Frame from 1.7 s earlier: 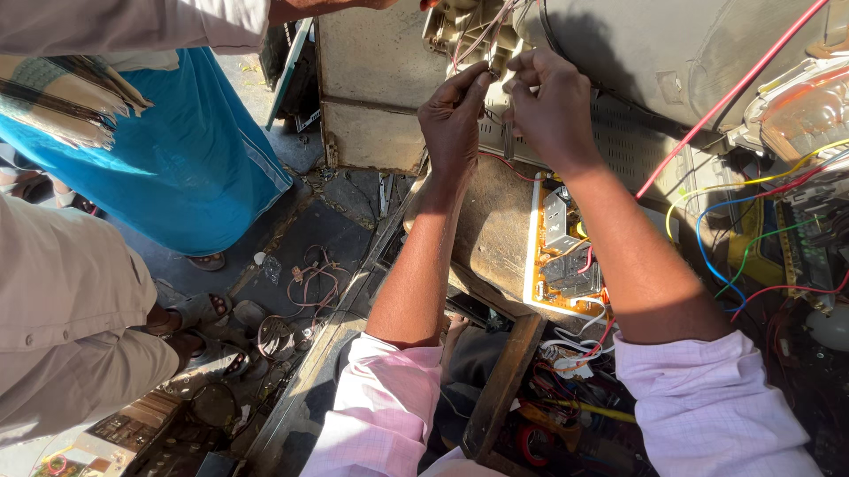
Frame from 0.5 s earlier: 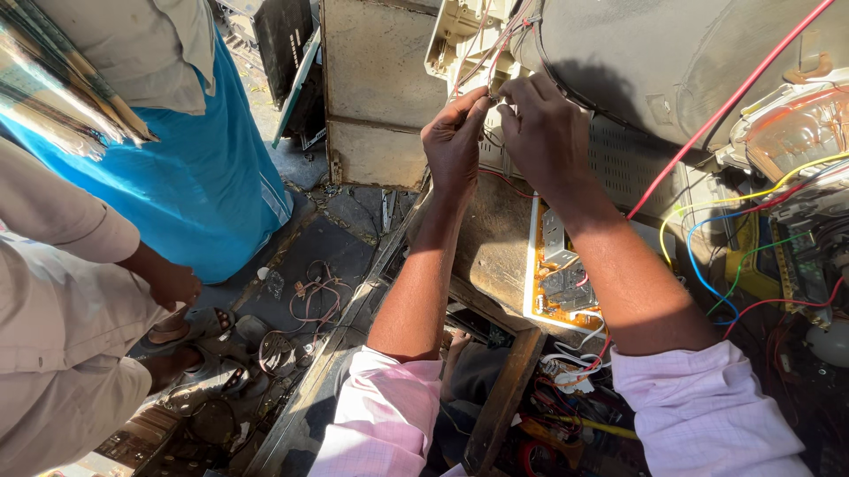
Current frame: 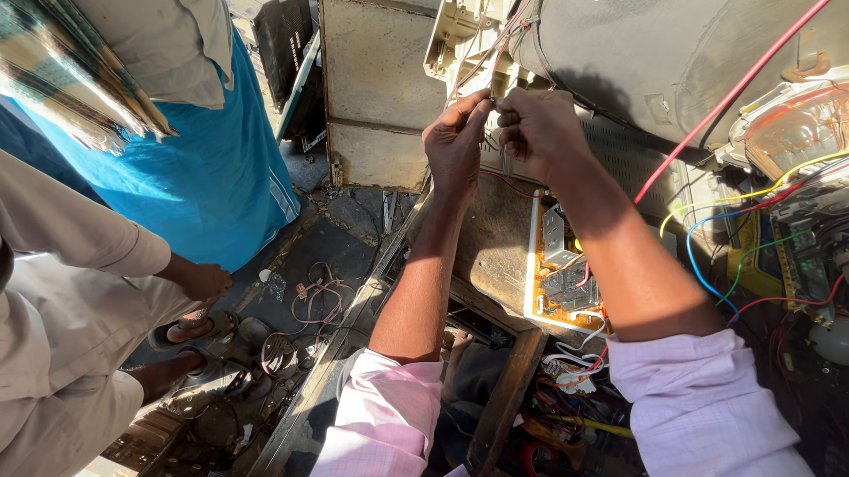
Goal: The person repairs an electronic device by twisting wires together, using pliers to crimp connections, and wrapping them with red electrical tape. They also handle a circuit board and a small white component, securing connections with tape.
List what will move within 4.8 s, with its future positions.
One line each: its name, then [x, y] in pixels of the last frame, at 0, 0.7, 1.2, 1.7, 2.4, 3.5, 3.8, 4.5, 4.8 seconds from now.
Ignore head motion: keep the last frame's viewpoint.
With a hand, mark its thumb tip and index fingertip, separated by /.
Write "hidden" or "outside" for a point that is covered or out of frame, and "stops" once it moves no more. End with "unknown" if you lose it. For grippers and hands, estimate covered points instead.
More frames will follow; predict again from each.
thin red and black wires: [491, 95] [484, 92] [495, 91] [461, 88] [476, 94] [484, 93] [488, 94] [500, 97] [502, 93]
left hand: [483, 106]/[482, 91] [479, 102]/[479, 88] [492, 103]/[492, 82] [454, 89]/[460, 84] [469, 108]/[435, 83] [480, 111]/[484, 94] [483, 112]/[488, 99] [501, 108]/[503, 94] [502, 108]/[501, 98]
right hand: [502, 97]/[505, 102] [495, 105]/[498, 101] [503, 103]/[505, 106] [502, 119]/[504, 116] [489, 98]/[493, 93] [493, 102]/[495, 97] [495, 100]/[495, 88] [509, 99]/[520, 114] [522, 91]/[520, 102]

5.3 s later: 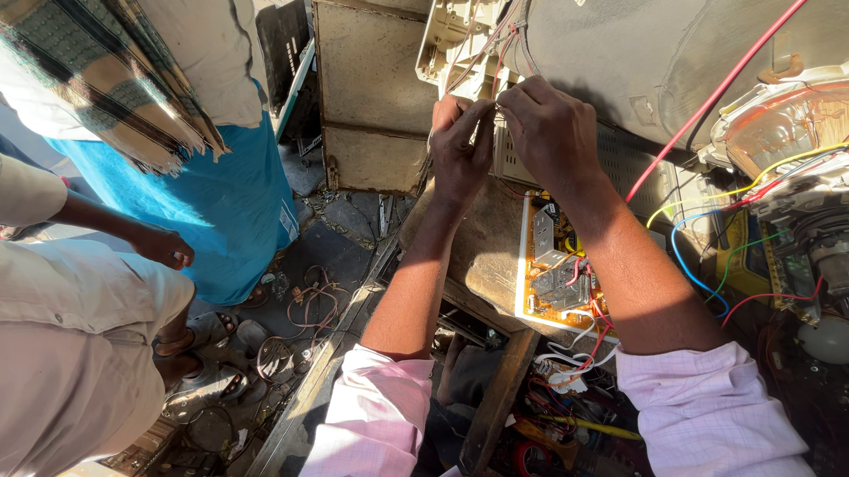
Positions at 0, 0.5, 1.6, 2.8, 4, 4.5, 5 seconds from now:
round yellow flux tin: hidden hidden hidden hidden hidden [733, 388] [688, 409]
right hand: [500, 109]/[504, 103] [502, 108]/[504, 100] [506, 113]/[503, 106] [497, 111]/[503, 112] [491, 116]/[501, 130] [554, 342]/[572, 337] [660, 416]/[700, 426]

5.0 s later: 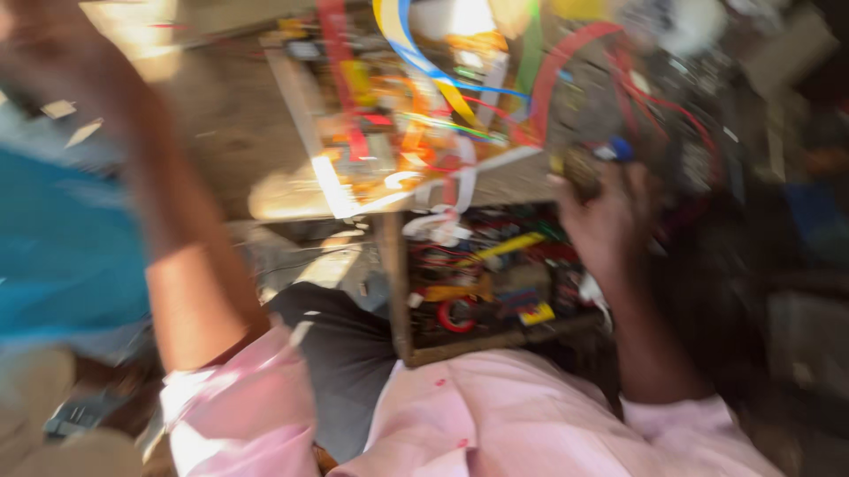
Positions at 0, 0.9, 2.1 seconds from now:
round yellow flux tin: [577, 167] outside outside
right hand: [559, 184]/[594, 173] outside outside

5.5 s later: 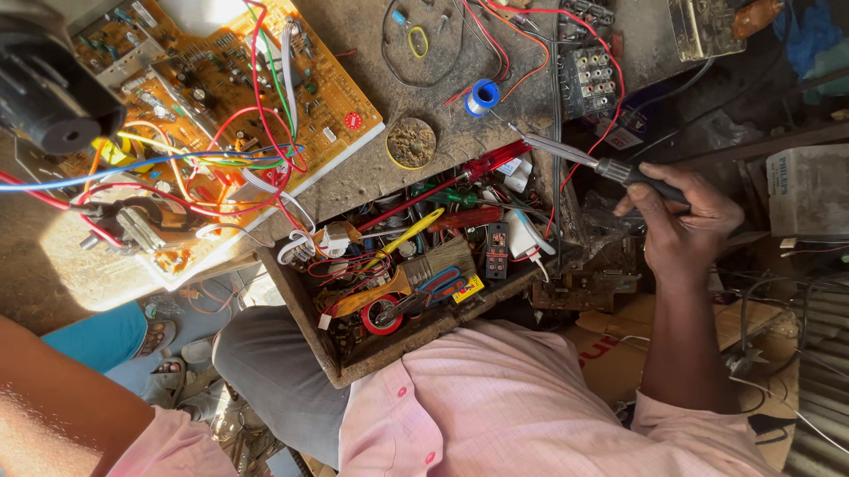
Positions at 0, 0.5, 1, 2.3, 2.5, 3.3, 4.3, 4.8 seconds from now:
black-handled soldering iron: [613, 170] [604, 164] [724, 99] outside outside outside outside outside
right hand: [636, 184]/[643, 171] [625, 179]/[635, 164] [730, 132]/[741, 121] [12, 23]/outside [16, 21]/outside [46, 28]/outside [41, 29]/outside [35, 40]/outside

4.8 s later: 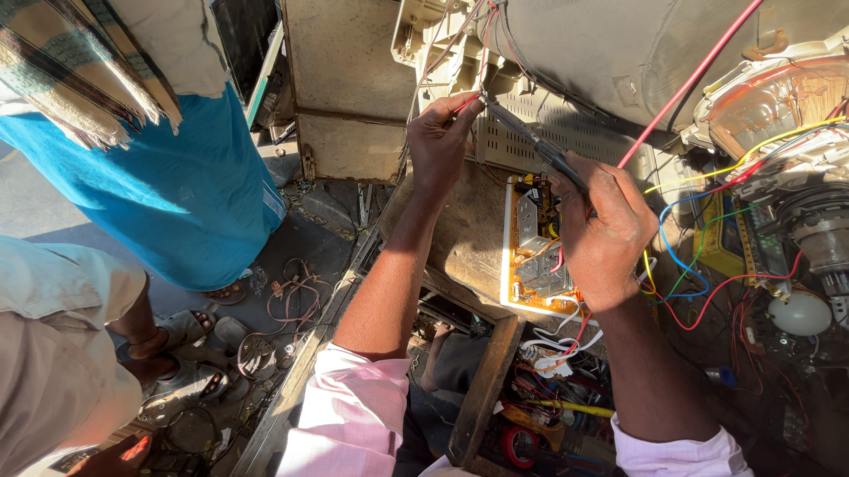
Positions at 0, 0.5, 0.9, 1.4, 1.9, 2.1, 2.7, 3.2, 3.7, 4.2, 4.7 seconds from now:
thin red and black wires: [478, 94] [477, 94] [471, 94] [469, 102] stops
black-handled soldering iron: [547, 150] [547, 150] [561, 149] [562, 169] [551, 165] [549, 165] [546, 162] stops
right hand: [567, 181]/[575, 156] [568, 180]/[577, 153] [580, 178]/[591, 155] [580, 195]/[599, 174] [570, 196]/[581, 171] [569, 196]/[578, 172] [564, 195]/[574, 173] [558, 193]/[565, 173] [560, 192]/[572, 173] stops

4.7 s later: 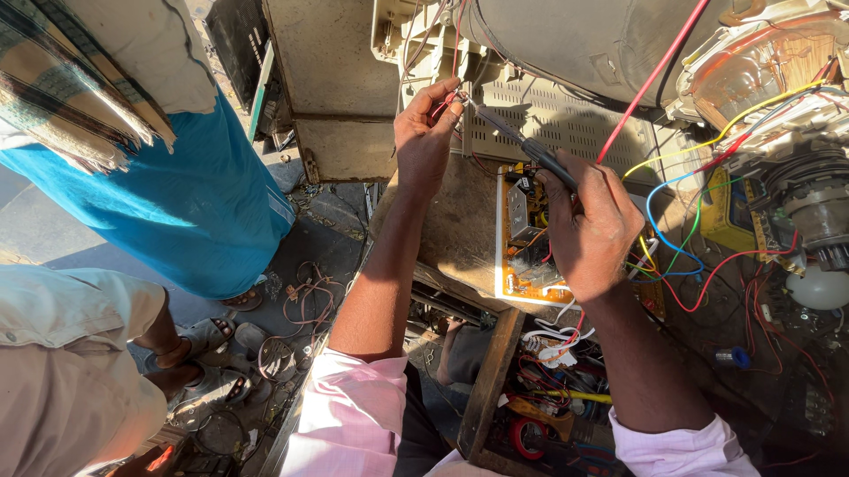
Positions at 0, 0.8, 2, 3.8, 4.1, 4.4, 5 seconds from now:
right hand: [551, 176]/[564, 157] [543, 176]/[564, 157] outside [579, 457]/[594, 444] [609, 454]/[638, 435] [642, 443]/[660, 426] [508, 474]/[516, 451]

